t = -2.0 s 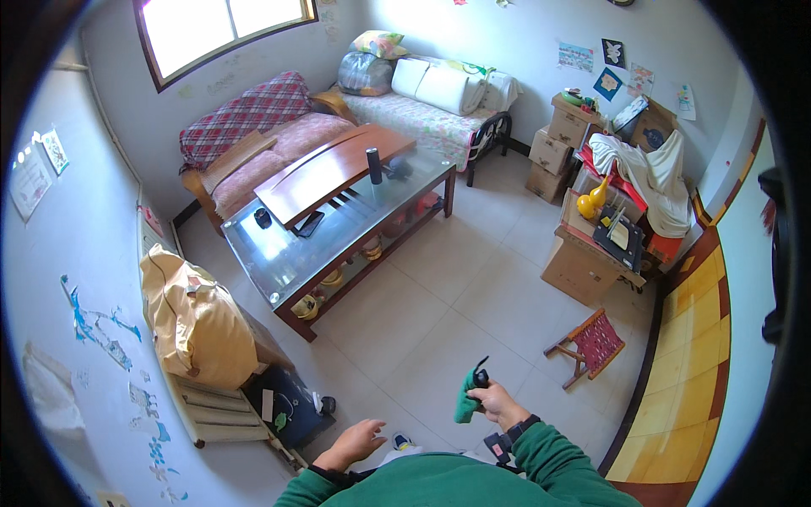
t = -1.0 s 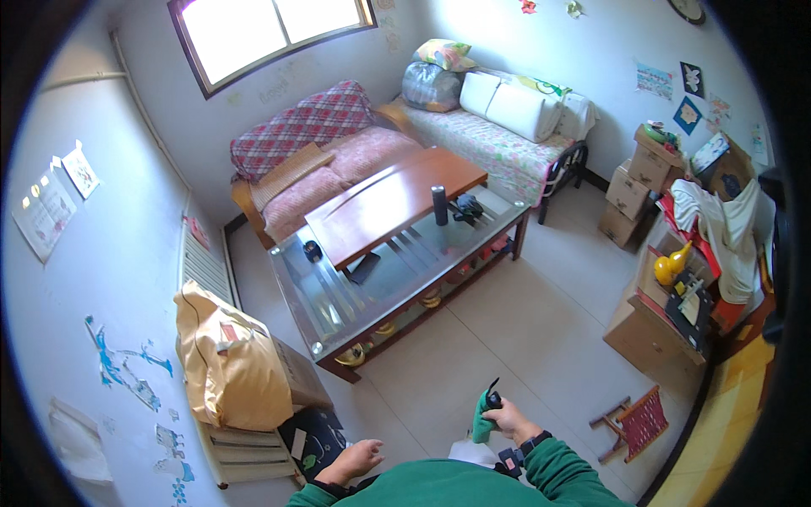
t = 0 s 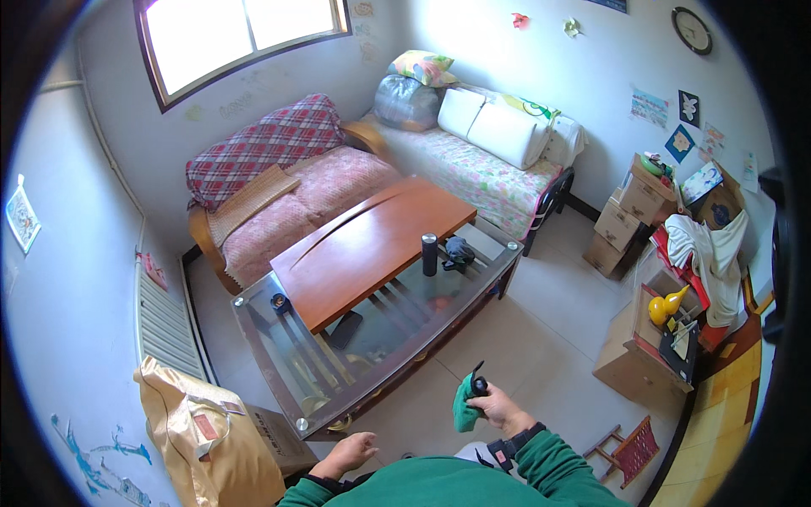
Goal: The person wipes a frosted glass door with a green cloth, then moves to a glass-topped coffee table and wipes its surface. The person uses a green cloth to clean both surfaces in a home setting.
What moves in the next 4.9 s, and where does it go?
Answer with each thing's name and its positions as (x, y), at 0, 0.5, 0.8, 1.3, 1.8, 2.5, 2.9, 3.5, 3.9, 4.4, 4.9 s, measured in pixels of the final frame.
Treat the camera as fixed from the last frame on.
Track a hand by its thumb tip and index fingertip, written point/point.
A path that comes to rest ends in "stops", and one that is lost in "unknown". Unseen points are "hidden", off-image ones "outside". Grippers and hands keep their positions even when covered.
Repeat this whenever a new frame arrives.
green cloth with black trim: (469, 399) (494, 378) (486, 364) (470, 415) (463, 433) (486, 424) (454, 453) (448, 437) (452, 434) (441, 455) (392, 372)
wooden folding stool with red woven seat: (626, 452) (626, 452) (626, 452) (626, 452) (626, 452) (626, 452) (626, 452) (622, 448) (608, 443) (542, 412) (527, 393)
left hand: (378, 451)/(374, 438) (395, 416)/(391, 405) (407, 416)/(402, 407) (357, 375)/(342, 355) (348, 349)/(342, 332) (485, 422)/(483, 414) (456, 448)/(451, 444) (448, 431)/(444, 429) (452, 430)/(448, 428) (442, 452)/(439, 449) (394, 384)/(382, 359)
right hand: (467, 402)/(467, 388) (490, 378)/(491, 368) (484, 365)/(482, 358) (465, 415)/(469, 411) (461, 432)/(463, 430) (530, 434)/(535, 432) (589, 479)/(597, 483) (616, 462)/(619, 465) (593, 453)/(600, 460) (500, 423)/(514, 426) (524, 406)/(519, 402)

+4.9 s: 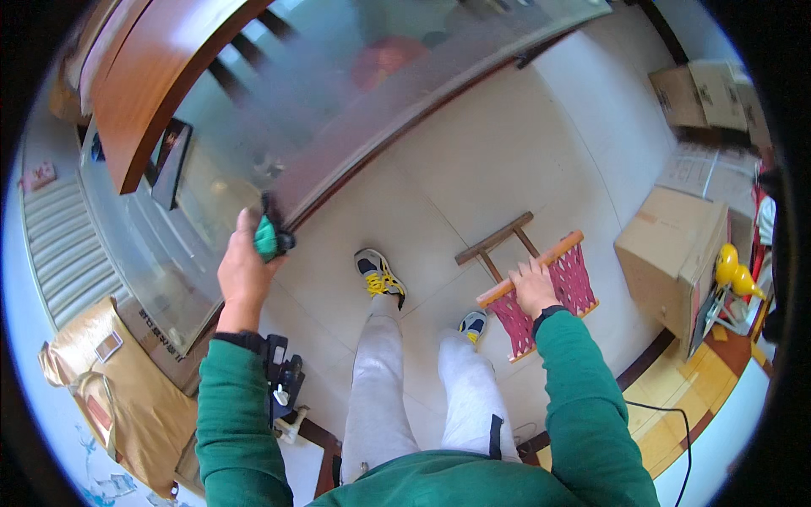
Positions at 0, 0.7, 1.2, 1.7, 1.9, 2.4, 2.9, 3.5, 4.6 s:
green cloth with black trim: (270, 234) (293, 253) (275, 277) (283, 271) (279, 249) (338, 279) (358, 186) (318, 127) (346, 82)
wooden folding stool with red woven seat: (532, 281) (517, 272) (532, 273) (451, 312) (436, 294) stops
left hand: (278, 257)/(243, 211) (288, 271)/(266, 224) (271, 280)/(256, 246) (277, 278)/(262, 260) (282, 265)/(260, 253) (310, 270)/(315, 261) (337, 302)/(347, 281) (333, 335)/(323, 334) (339, 340)/(329, 338)
right hand: (519, 286)/(512, 273) (527, 285)/(524, 276) (524, 311)/(526, 310) (534, 255)/(536, 251) (512, 212)/(512, 209) (449, 145)/(433, 127) (394, 191)/(367, 179) (327, 156)/(301, 141) (343, 109)/(328, 84)

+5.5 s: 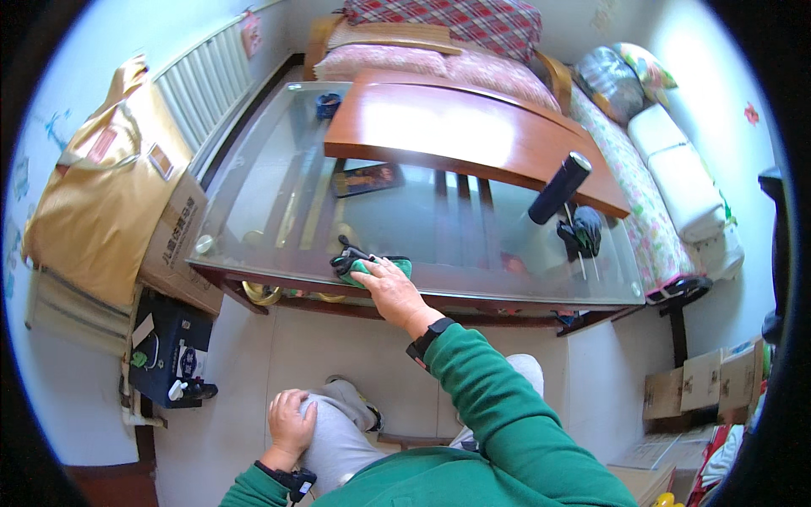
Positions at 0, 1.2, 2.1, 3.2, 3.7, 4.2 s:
green cloth with black trim: (370, 266) (635, 286) (638, 292) (599, 329) (570, 338) (590, 318)
left hand: (315, 406)/(307, 397) (483, 295)/(492, 261) (487, 294)/(496, 261) (481, 293)/(487, 260) stops
right hand: (377, 287)/(357, 272) (632, 286)/(635, 278) (634, 300)/(641, 289) (597, 327)/(606, 320) (573, 334)/(571, 329) (593, 318)/(598, 313)

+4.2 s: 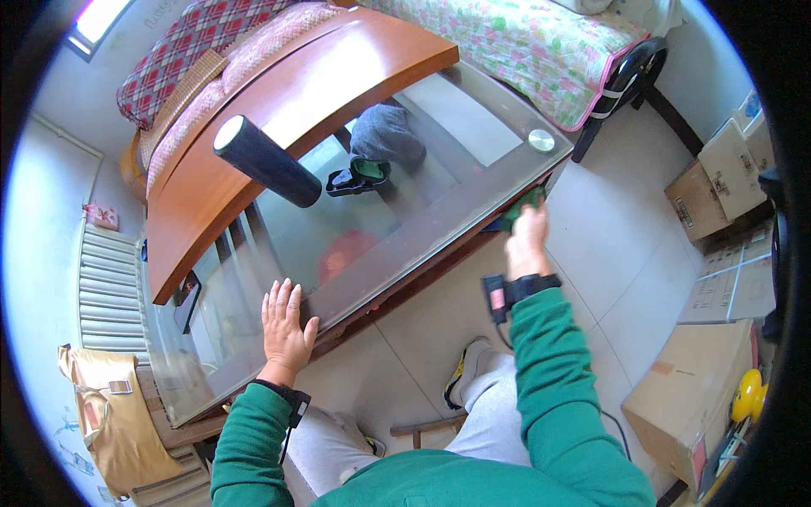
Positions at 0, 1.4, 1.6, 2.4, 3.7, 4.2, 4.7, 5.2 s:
green cloth with black trim: (522, 208) (478, 243) (460, 249) (443, 273) (411, 298) (495, 236) (361, 268) (506, 160)
right hand: (524, 206)/(530, 191) (480, 231)/(486, 223) (463, 241)/(477, 228) (451, 252)/(451, 253) (408, 288)/(410, 269) (497, 235)/(500, 226) (359, 298)/(347, 280) (498, 167)/(492, 153)

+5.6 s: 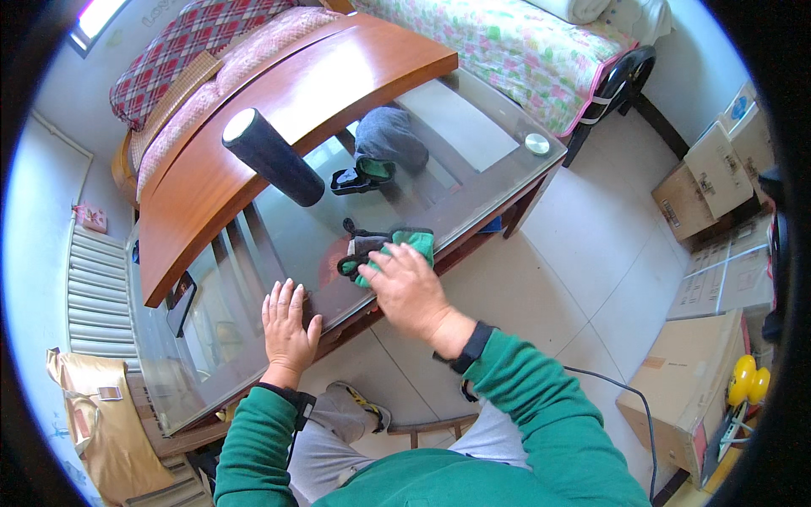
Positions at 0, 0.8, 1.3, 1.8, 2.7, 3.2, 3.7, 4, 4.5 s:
green cloth with black trim: (388, 251) (476, 121) (466, 91) (503, 103) (577, 182) (548, 207) (521, 262) (538, 238) (577, 175)
left hand: (316, 318)/(299, 287) (312, 330)/(296, 293) (318, 337)/(300, 298) (317, 335)/(299, 296) (313, 325)/(297, 290) stops
right hand: (380, 280)/(368, 263) (465, 130)/(454, 113) (456, 99)/(442, 82) (487, 110)/(484, 89) (576, 178)/(580, 169) (537, 210)/(542, 193) (525, 258)/(522, 255) (527, 225)/(526, 220) (579, 174)/(579, 162)

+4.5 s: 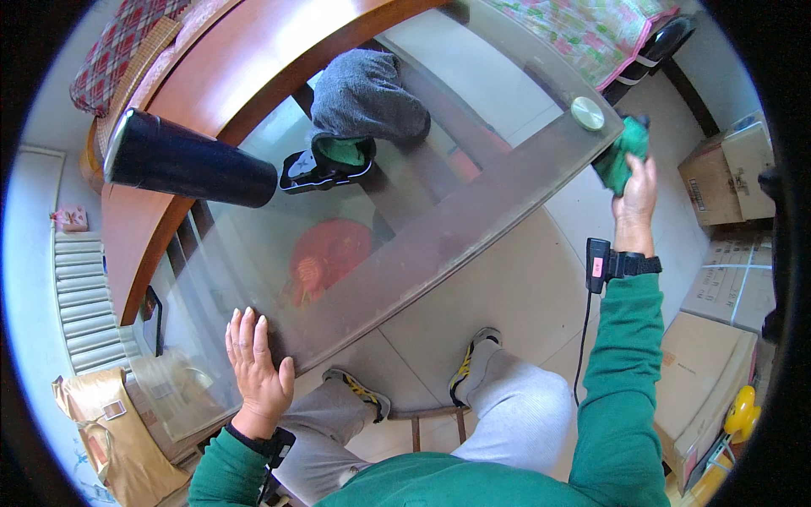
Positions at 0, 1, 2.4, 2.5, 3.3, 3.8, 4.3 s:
green cloth with black trim: (622, 153) (417, 216) (308, 295) (289, 303) (265, 268) (457, 187) (261, 247)
left hand: (287, 356)/(262, 317) (306, 331)/(276, 299) (267, 459)/(256, 449) (265, 460)/(255, 450) (279, 441)/(272, 434) (267, 449)/(262, 442) (263, 455)/(260, 448)
right hand: (626, 153)/(626, 137) (396, 248)/(387, 211) (281, 322)/(291, 274) (267, 331)/(273, 286) (271, 295)/(255, 267) (430, 212)/(441, 168) (246, 292)/(246, 240)

